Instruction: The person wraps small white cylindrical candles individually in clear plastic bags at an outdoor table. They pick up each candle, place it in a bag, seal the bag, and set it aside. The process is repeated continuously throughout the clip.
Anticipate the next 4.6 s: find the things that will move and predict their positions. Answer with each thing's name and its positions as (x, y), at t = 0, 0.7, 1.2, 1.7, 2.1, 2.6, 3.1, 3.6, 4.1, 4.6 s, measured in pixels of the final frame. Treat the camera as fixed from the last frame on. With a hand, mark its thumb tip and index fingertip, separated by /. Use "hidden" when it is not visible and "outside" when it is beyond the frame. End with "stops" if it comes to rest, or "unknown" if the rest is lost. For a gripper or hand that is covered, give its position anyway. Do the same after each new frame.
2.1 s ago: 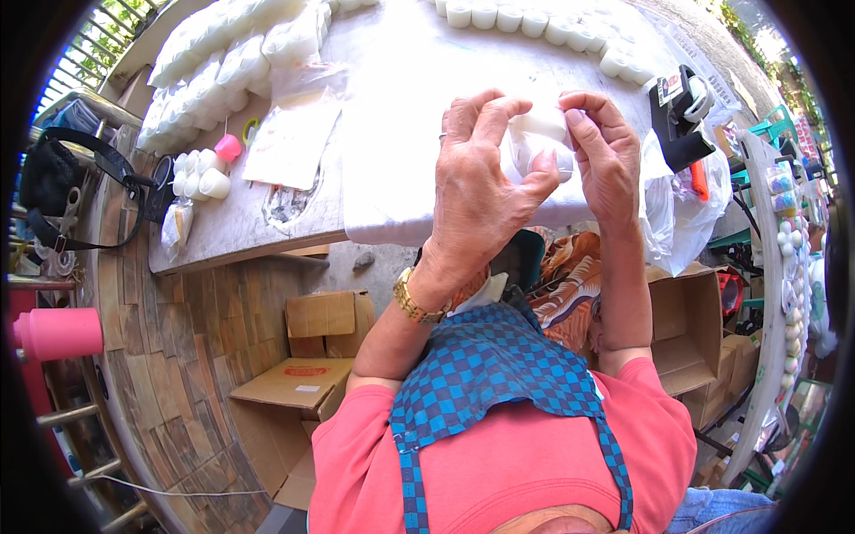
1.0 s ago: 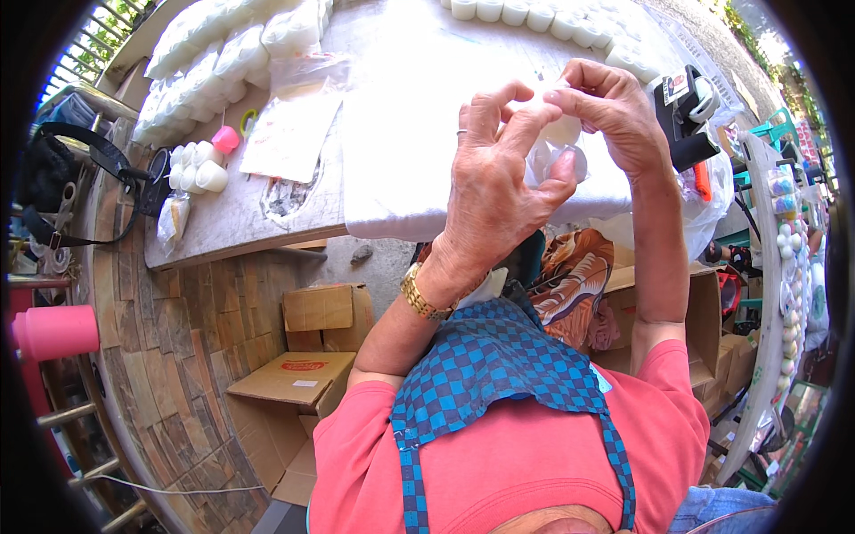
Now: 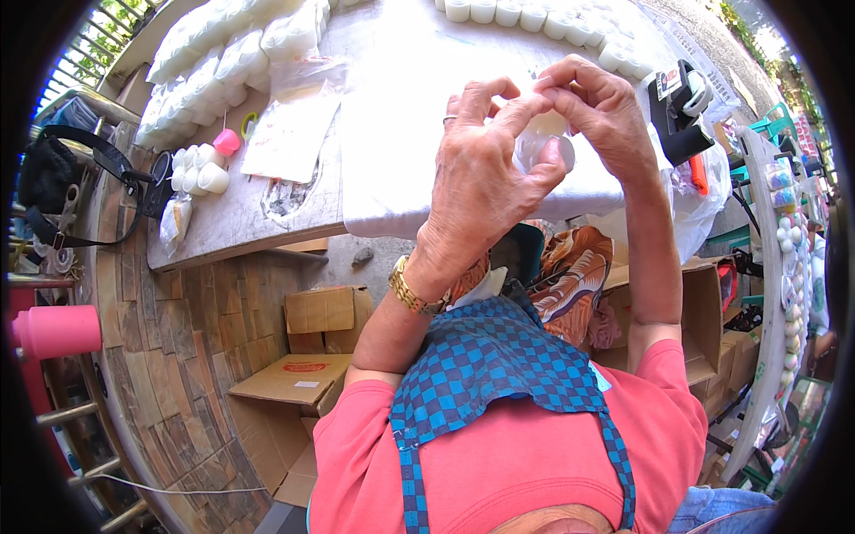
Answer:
clear plastic bag of white candles: (544, 136) (534, 138) (525, 138) (528, 140) (521, 151) (520, 139) (517, 137) (520, 138) (527, 136) (538, 147)
strip of clear tape: hidden hidden hidden hidden hidden hidden (700, 133) (698, 132) (682, 139) (652, 152)
left hand: (546, 148)/(545, 103) (548, 149)/(532, 98) (536, 139)/(520, 94) (537, 150)/(514, 96) (528, 140)/(503, 91) (526, 124)/(505, 83) (524, 124)/(500, 83) (526, 125)/(502, 80) (536, 126)/(514, 79) (551, 158)/(529, 108)
right hand: (544, 96)/(535, 92) (550, 129)/(542, 100) (534, 166)/(531, 106) (534, 162)/(526, 105) (721, 132)/(718, 125) (696, 116)/(702, 114) (699, 190)/(703, 163) (677, 195)/(685, 157) (691, 211)/(691, 172) (680, 178)/(628, 123)

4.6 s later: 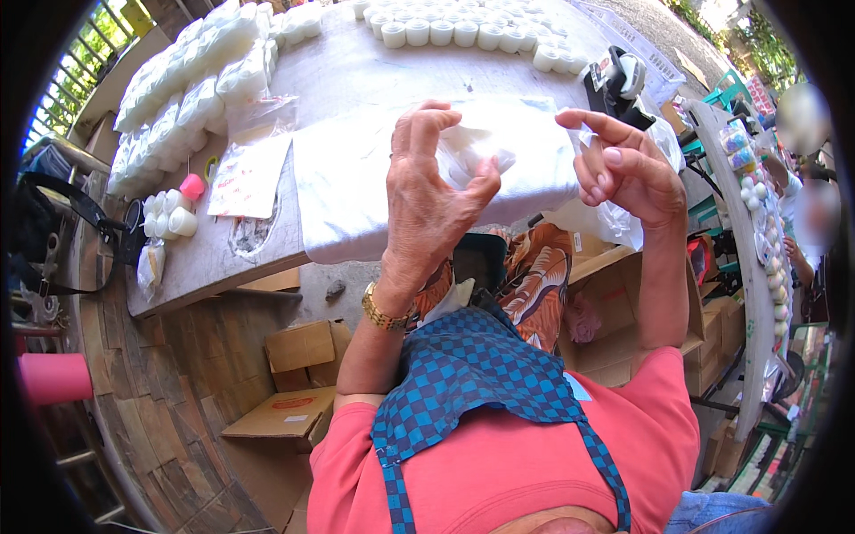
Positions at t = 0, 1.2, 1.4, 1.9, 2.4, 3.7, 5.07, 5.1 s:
clear plastic bag of white candles: (472, 154) (494, 155) (498, 155) (498, 158) (507, 167) (499, 157) (486, 175) (486, 176)
strip of clear tape: (583, 136) (497, 104) (501, 102) (510, 123) (533, 150) (512, 118) hidden hidden
left hand: (486, 161)/(459, 118) (516, 181)/(492, 141) (518, 180)/(494, 142) (516, 185)/(492, 144) (516, 186)/(493, 148) (527, 191)/(510, 167) (504, 189)/(473, 149) (502, 189)/(470, 149)
right hand: (612, 153)/(556, 115) (516, 97)/(472, 104) (525, 97)/(478, 102) (529, 114)/(488, 123) (556, 139)/(512, 142) (536, 110)/(492, 114) (547, 155)/(516, 130) (549, 156)/(520, 129)

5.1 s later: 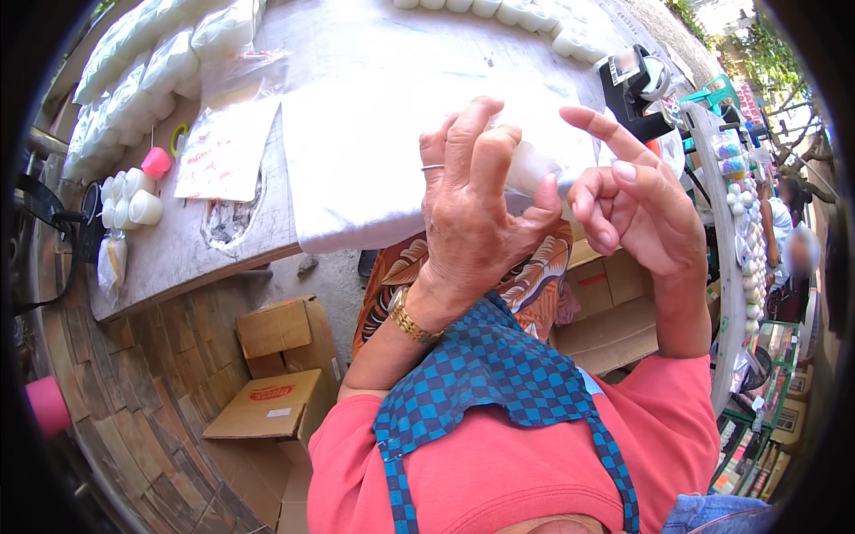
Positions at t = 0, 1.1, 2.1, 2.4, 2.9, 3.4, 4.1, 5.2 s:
clear plastic bag of white candles: (529, 163) (502, 142) (508, 128) (510, 115) (509, 117) (462, 131) (459, 117) (464, 130)
left hand: (542, 179)/(519, 132) (519, 146)/(490, 92) (536, 157)/(502, 75) (513, 156)/(479, 59) (536, 156)/(499, 67) (465, 131)/(453, 68) (474, 157)/(454, 67) (427, 73)/(429, 65)
right hand: (615, 160)/(565, 116) (554, 171)/(560, 141) (510, 152)/(525, 143) (532, 167)/(554, 128) (539, 168)/(522, 135) (518, 155)/(542, 108) (487, 150)/(496, 120) (501, 176)/(509, 173)

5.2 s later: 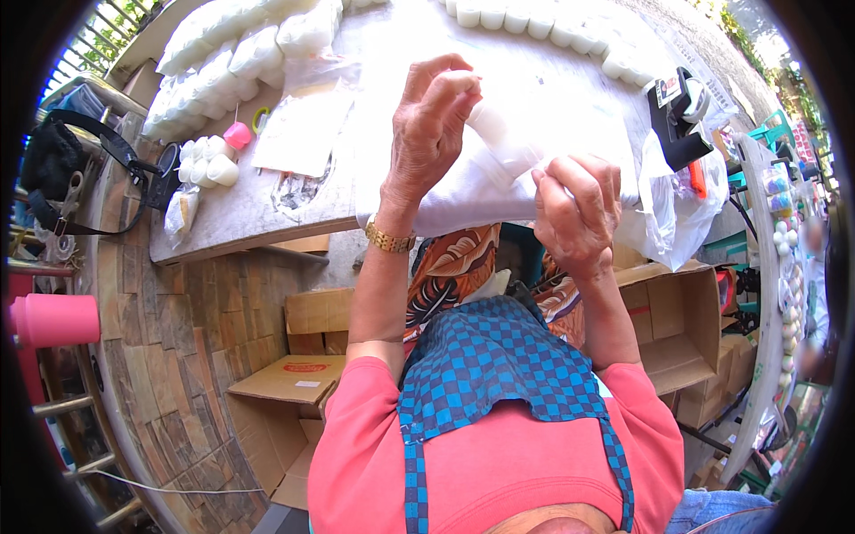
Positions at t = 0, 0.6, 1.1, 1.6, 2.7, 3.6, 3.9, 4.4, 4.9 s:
clear plastic bag of white candles: (505, 142) (510, 151) (510, 161) (507, 162) (508, 165) (505, 162) (507, 159) (508, 161) (489, 149)
left hand: (477, 91)/(477, 84) (507, 181)/(509, 125) (505, 176)/(510, 124) (506, 172)/(519, 121) (502, 158)/(516, 118) (502, 156)/(498, 98) (514, 154)/(496, 96) (510, 154)/(495, 98) (481, 141)/(467, 96)
right hand: (536, 185)/(541, 182) (542, 178)/(544, 137) (526, 163)/(519, 140) (523, 161)/(522, 139) (520, 154)/(521, 143) (526, 169)/(518, 158) (529, 168)/(517, 144) (526, 175)/(518, 148) (715, 144)/(722, 139)

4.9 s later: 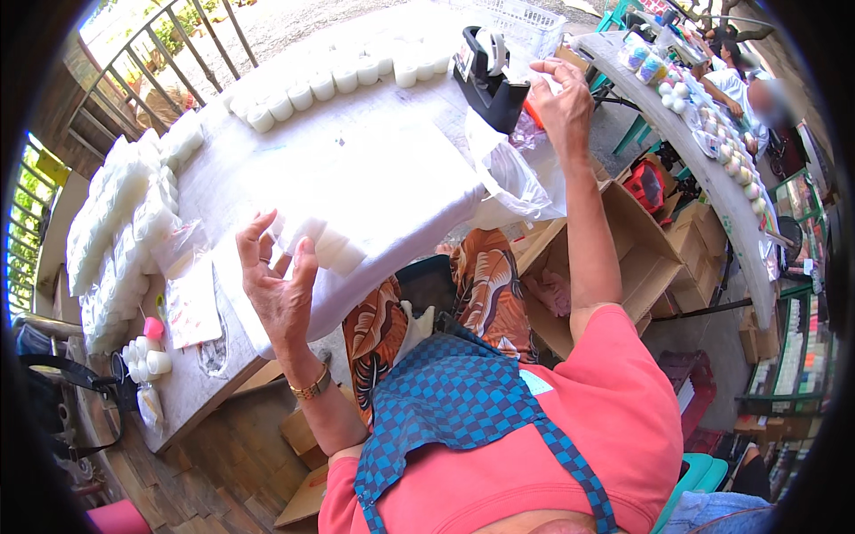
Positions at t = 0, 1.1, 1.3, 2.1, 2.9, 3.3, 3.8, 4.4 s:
clear plastic bag of white candles: (317, 243) (312, 232) (312, 233) (322, 238) (325, 236) (327, 236) (327, 226) (305, 235)
left hand: (306, 241)/(275, 212) (295, 227)/(267, 211) (291, 226)/(264, 211) (323, 219)/(267, 189) (327, 215)/(298, 199) (330, 225)/(296, 205) (338, 230)/(299, 198) (316, 239)/(284, 217)
right hand: (534, 75)/(539, 64) (521, 122)/(529, 94) (527, 117)/(528, 87) (342, 188)/(309, 125) (335, 216)/(325, 173) (331, 220)/(344, 186) (336, 235)/(358, 219) (358, 248)/(360, 227)

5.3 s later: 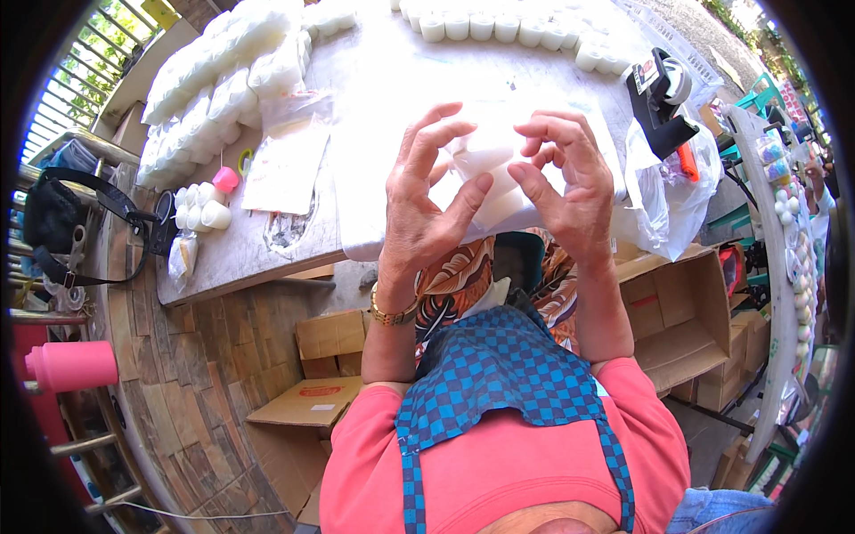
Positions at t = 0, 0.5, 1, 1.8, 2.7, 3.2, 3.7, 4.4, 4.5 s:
left hand: (492, 177)/(474, 125) (495, 163)/(485, 119) (477, 146)/(467, 112) (479, 159)/(462, 124) (490, 151)/(471, 120) (508, 160)/(482, 124) (508, 160)/(481, 127) (507, 170)/(477, 134) (509, 170)/(479, 136)
right hand: (511, 166)/(518, 130) (505, 162)/(502, 146) (505, 179)/(492, 152) (665, 131)/(673, 118) (674, 139)/(687, 128) (634, 157)/(628, 144) (516, 162)/(522, 166) (529, 162)/(545, 132) (510, 162)/(530, 139)

